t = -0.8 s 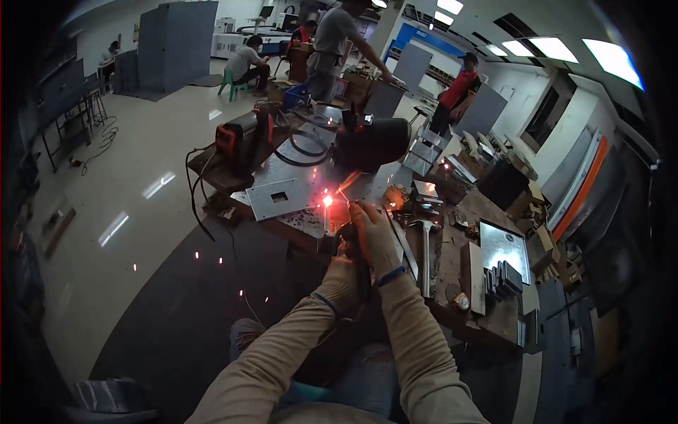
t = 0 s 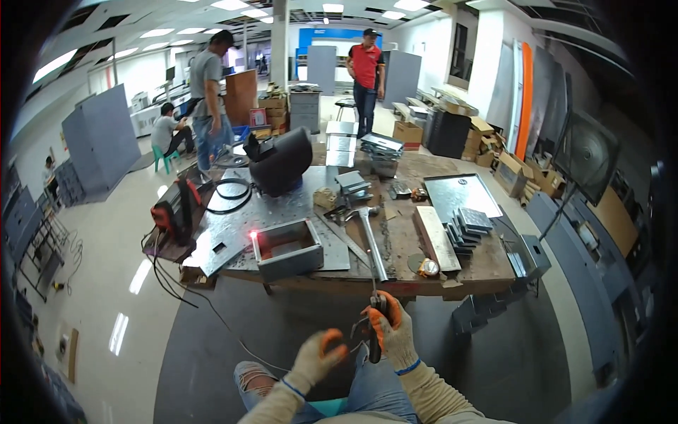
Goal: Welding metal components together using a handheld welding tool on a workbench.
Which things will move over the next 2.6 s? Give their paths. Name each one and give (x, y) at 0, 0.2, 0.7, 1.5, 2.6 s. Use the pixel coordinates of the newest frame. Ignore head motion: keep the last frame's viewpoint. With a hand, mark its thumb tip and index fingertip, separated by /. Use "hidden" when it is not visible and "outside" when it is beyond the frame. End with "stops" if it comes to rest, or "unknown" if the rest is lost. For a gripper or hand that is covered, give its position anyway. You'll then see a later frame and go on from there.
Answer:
black welding electrode holder: (376, 323) (353, 341) (332, 333) (422, 248) (389, 246)
left hand: (344, 353)/(338, 336) (357, 377)/(349, 363) (344, 373)/(345, 361) (273, 370)/(258, 360) (269, 369)/(258, 364)
right hand: (370, 315)/(373, 294) (349, 332)/(355, 312) (347, 364)/(349, 338) (406, 273)/(425, 260) (334, 384)/(335, 374)

